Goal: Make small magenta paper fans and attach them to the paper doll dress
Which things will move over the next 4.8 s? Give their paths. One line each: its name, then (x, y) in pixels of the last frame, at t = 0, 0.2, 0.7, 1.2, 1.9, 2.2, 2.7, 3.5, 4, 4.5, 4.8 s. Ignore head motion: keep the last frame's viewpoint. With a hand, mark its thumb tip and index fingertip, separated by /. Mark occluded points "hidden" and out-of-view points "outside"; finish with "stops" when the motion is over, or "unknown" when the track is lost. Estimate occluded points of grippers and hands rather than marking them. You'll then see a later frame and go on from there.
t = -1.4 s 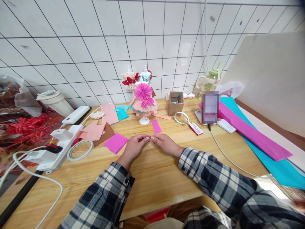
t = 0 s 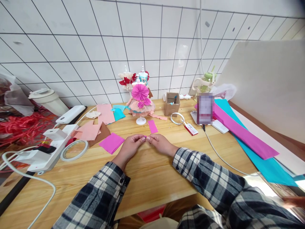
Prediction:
small black thread snips: hidden hidden hidden hidden (157, 131) (153, 134) (158, 137) (163, 138) (163, 139) stops
right hand: (147, 138)/(151, 144) (147, 138)/(151, 144) (146, 138)/(151, 144) (146, 138)/(150, 144) (154, 133)/(153, 129) (151, 139)/(154, 118) (162, 145)/(147, 126) (156, 131)/(144, 130) (157, 132)/(144, 132) (158, 129)/(147, 137) (158, 129)/(143, 134)

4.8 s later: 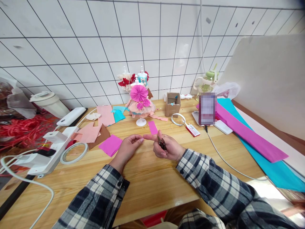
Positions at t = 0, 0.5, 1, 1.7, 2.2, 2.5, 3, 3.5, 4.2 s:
small folded magenta paper piece: (143, 138) (144, 138) (143, 135) (144, 140) (136, 134) (137, 134) (141, 140) stops
small black thread snips: (162, 144) (163, 150) (154, 146) (165, 139) stops
left hand: (145, 140)/(145, 138) (145, 139)/(144, 139) (144, 138)/(144, 136) (145, 140)/(143, 133) (139, 136)/(142, 135) (140, 137)/(142, 137) (141, 142)/(142, 144) (140, 139)/(141, 140) (141, 138)/(141, 139)
right hand: (158, 131)/(142, 137) (157, 144)/(142, 133) (155, 142)/(150, 129) (146, 140)/(145, 140) (140, 133)/(139, 133) (141, 135)/(141, 135) (145, 140)/(144, 140) (143, 141)/(142, 140) (143, 138)/(143, 138)

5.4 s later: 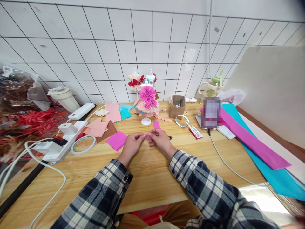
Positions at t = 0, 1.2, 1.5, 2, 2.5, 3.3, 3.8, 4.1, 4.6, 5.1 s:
small folded magenta paper piece: (147, 136) (147, 138) (147, 141) (146, 141) (146, 141) (149, 142) stops
left hand: (146, 135)/(146, 137) (147, 138)/(145, 140) (146, 142)/(145, 142) (146, 142)/(144, 140) (145, 140)/(144, 141) (147, 142)/(147, 142) stops
right hand: (147, 133)/(149, 134) (149, 137)/(146, 132) (149, 141)/(147, 138) (149, 141)/(147, 137) (149, 140)/(148, 140) (151, 141)/(151, 140) (151, 142)/(151, 142) (151, 141)/(151, 142) (150, 142)/(150, 142) (149, 141)/(151, 142)

